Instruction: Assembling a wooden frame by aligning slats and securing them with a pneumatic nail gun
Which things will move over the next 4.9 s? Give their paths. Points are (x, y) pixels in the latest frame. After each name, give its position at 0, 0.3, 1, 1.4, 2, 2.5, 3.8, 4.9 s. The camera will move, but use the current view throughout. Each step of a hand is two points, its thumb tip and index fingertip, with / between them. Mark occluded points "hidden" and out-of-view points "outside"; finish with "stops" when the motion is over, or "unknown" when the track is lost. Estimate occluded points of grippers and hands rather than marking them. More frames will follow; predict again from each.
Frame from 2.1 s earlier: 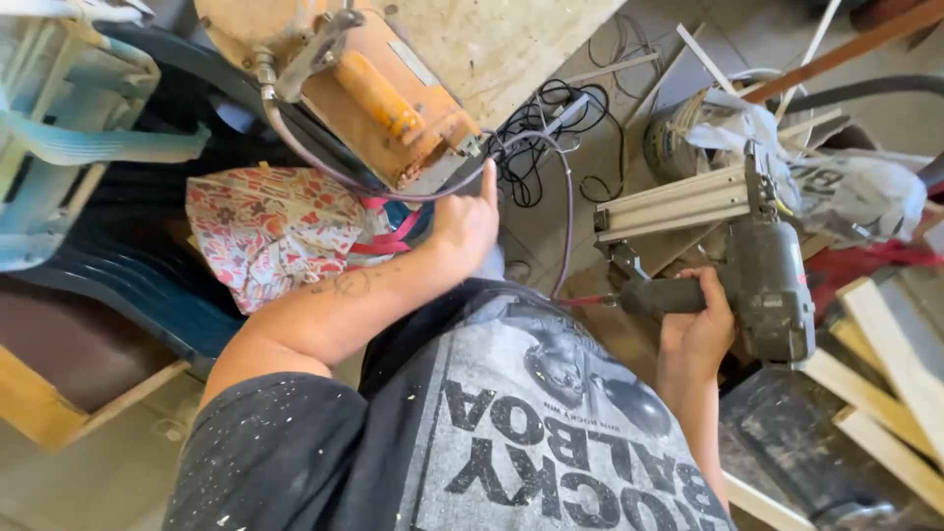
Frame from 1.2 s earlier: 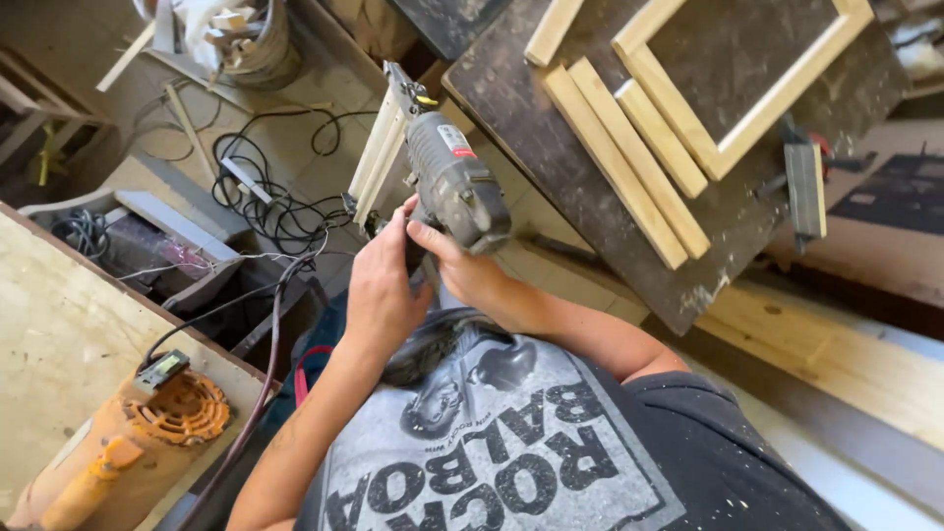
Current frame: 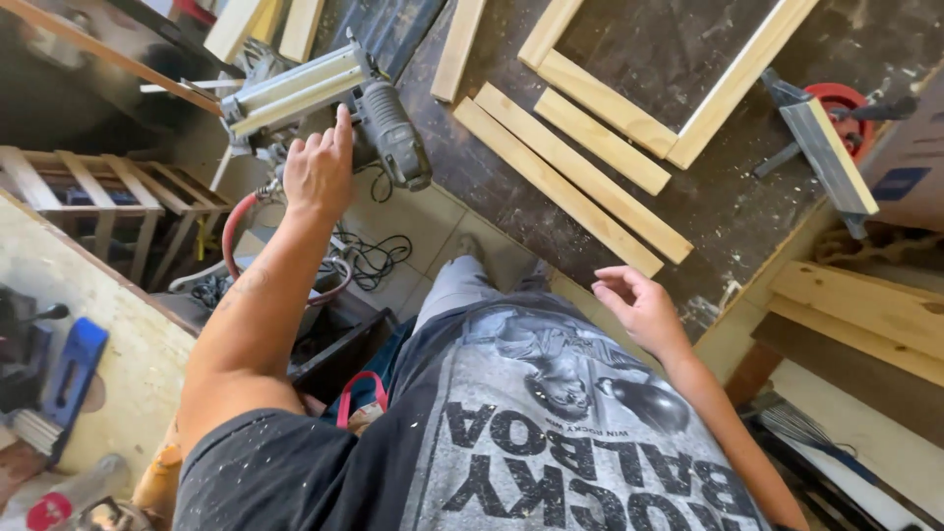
grey pneumatic nail gun: (347, 121) (319, 25) outside outside outside stops
pair of long wooden slats: (572, 180) (572, 180) (563, 178) (560, 180) (586, 100) (559, 169) (446, 6) (435, 22)
short wooden slat: (459, 47) (459, 47) (459, 47) (459, 47) (459, 47) (442, 4) (384, 21) (384, 21)
red and grey miter gauge: (826, 145) (826, 145) (826, 145) (826, 145) (826, 145) (826, 145) (814, 132) outside
left hand: (343, 149)/(343, 105) (314, 88)/(309, 11) outside (321, 5)/outside (488, 78)/(466, 31) (424, 73)/(414, 15) (439, 98)/(393, 27) outside
right hand: (595, 291)/(594, 272) (588, 273)/(592, 259) (552, 216)/(598, 165) (557, 212)/(590, 170) (563, 171)/(622, 138) (546, 212)/(588, 170) (816, 176)/(830, 147) (494, 169)/(498, 154)

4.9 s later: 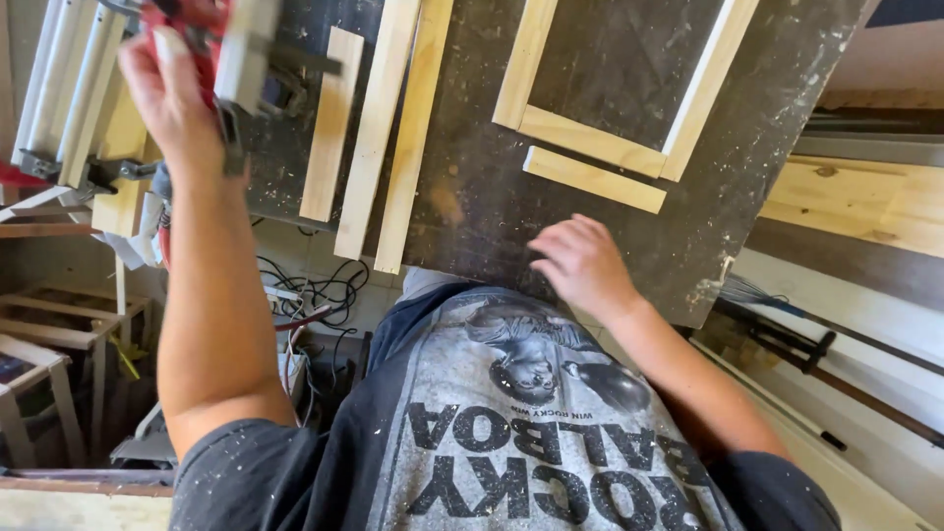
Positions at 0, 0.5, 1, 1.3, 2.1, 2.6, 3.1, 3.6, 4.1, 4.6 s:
short wooden slat: (594, 180) (594, 180) (727, 164) (752, 121) (745, 145) stops
red and grey miter gauge: (229, 52) (202, 27) (276, 7) (276, 7) hidden hidden hidden hidden hidden hidden
rectangular wooden slat frame: (619, 74) (619, 74) (619, 74) (619, 74) (610, 143) (613, 214) (630, 232) (614, 235) stops
left hand: (167, 39)/(179, 51) outside/(127, 16) (457, 141)/(452, 115) (509, 152)/(492, 84) (494, 195)/(494, 147) (518, 311)/(519, 267) (528, 305)/(531, 267) (522, 288)/(533, 259) (532, 285)/(536, 252) (530, 286)/(536, 257)
right hand: (530, 264)/(526, 247) (656, 217)/(670, 200) (711, 219)/(749, 207) (744, 170)/(773, 161) (643, 227)/(661, 200) (667, 280)/(675, 257) (580, 310)/(594, 272) (546, 311)/(555, 281) stops

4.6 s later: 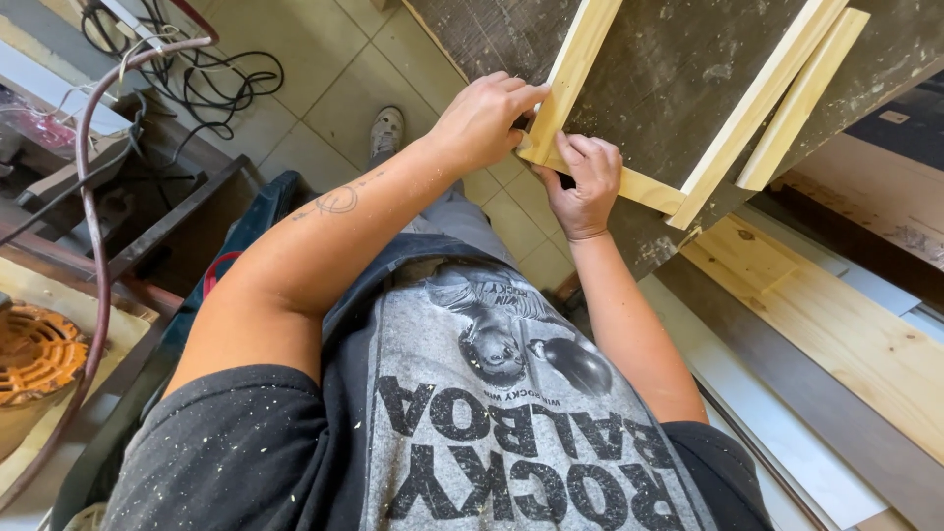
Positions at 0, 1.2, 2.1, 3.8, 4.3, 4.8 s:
rectangular wooden slat frame: (667, 100) (667, 109) (714, 65) (727, 18) (693, 35) (718, 54)
left hand: (513, 132)/(546, 93) (512, 157)/(521, 142) (503, 144)/(514, 131) unknown
right hand: (535, 163)/(557, 134) (532, 164)/(554, 140) (541, 165)/(548, 141) (551, 157)/(560, 136) (541, 158)/(553, 134) (577, 133)/(566, 99)

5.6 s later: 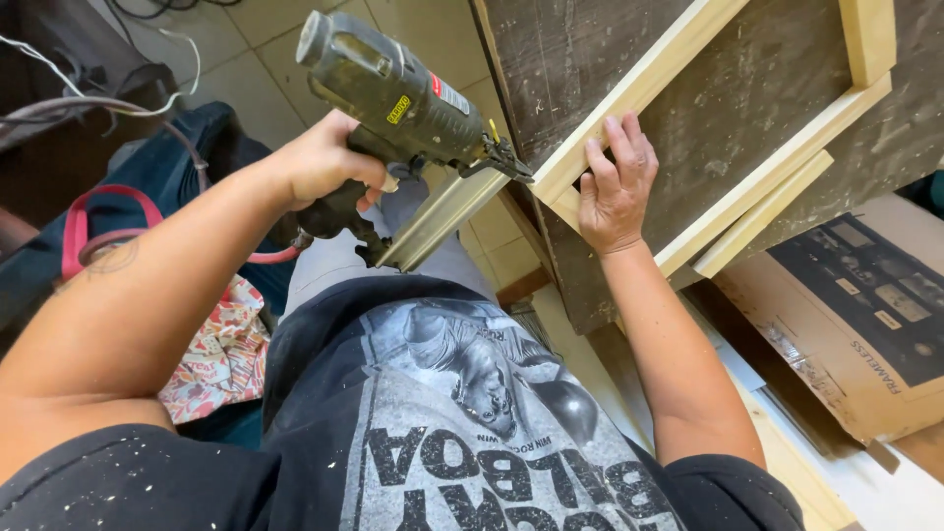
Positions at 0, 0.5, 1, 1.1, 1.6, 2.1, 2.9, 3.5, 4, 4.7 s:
grey pneumatic nail gun: (401, 121) (394, 118) (392, 117) (391, 119) (398, 120) (400, 119) (400, 117) (400, 111) (407, 104) (417, 107)
rectangular wooden slat frame: (715, 133) (726, 150) (724, 151) (721, 154) (719, 156) (720, 155) (719, 156) (723, 158) (720, 152) (719, 144)
left hand: (378, 186)/(397, 170) (379, 186)/(388, 184) (374, 186)/(386, 180) (374, 186)/(386, 179) (374, 190)/(391, 180) (377, 190)/(389, 183) (379, 189)/(391, 184) (377, 183)/(383, 180) (384, 174)/(389, 169) (387, 168)/(397, 159)
right hand: (582, 178)/(584, 140) (547, 199)/(568, 156) (546, 199)/(572, 155) (544, 202)/(585, 161) (542, 208)/(573, 188) (543, 206)/(573, 189) (545, 204)/(570, 176) (576, 206)/(584, 169) (586, 182)/(574, 162) (580, 180)/(573, 165)

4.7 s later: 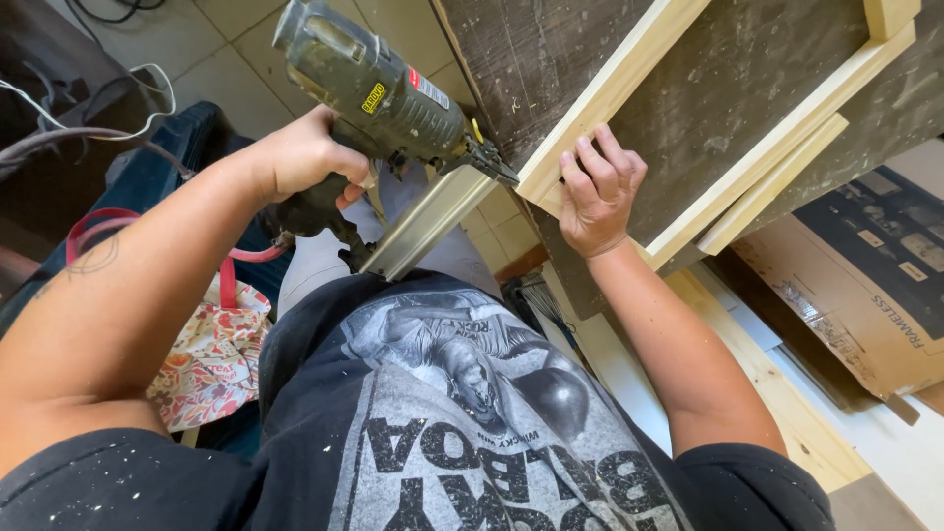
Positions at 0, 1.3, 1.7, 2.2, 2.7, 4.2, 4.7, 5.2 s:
grey pneumatic nail gun: (386, 112) (379, 101) (382, 105) (279, 104) (261, 116) hidden hidden hidden
rectangular wooden slat frame: (714, 127) (725, 141) (732, 138) (773, 165) outside outside (936, 283) outside
left hand: (361, 180)/(372, 169) (361, 172)/(351, 173) (364, 174)/(376, 161) (302, 184)/(317, 170) (315, 208)/(305, 229) unknown
right hand: (567, 172)/(558, 156) (572, 167)/(563, 159) (571, 169)/(562, 157) (569, 169)/(561, 155) (571, 171)/(563, 156) (557, 197)/(571, 158) (543, 220)/(570, 189) (536, 218)/(560, 187)

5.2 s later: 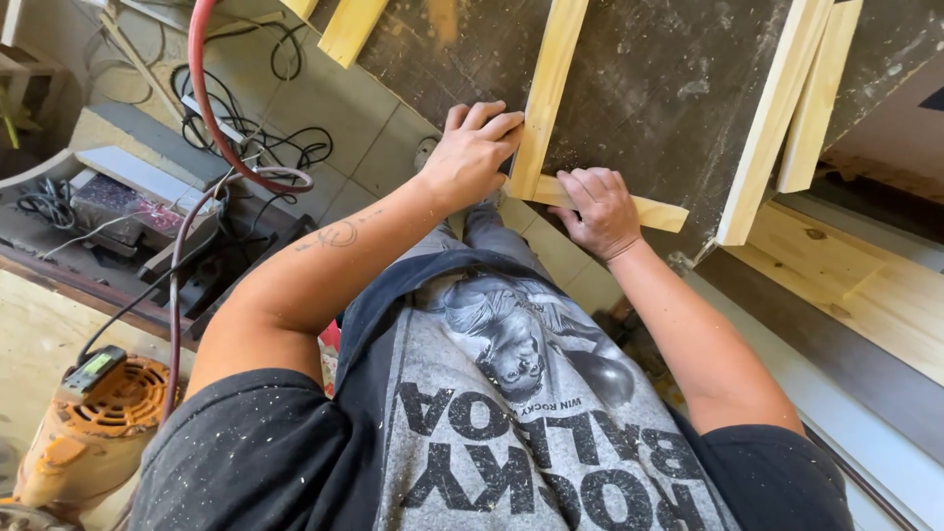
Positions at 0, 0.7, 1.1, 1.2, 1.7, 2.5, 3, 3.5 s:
rectangular wooden slat frame: (664, 115) outside outside outside outside outside outside hidden
left hand: (499, 177)/(517, 135) (439, 205)/(411, 178) (403, 307)/(393, 294) (401, 306)/(388, 294) (374, 257)/(365, 252) (349, 330)/(333, 325) (264, 326)/(245, 310) (4, 357)/(16, 364)
right hand: (547, 206)/(558, 173) (560, 193)/(570, 165) (542, 190)/(555, 146) (549, 195)/(567, 139) (564, 181)/(575, 155) unknown

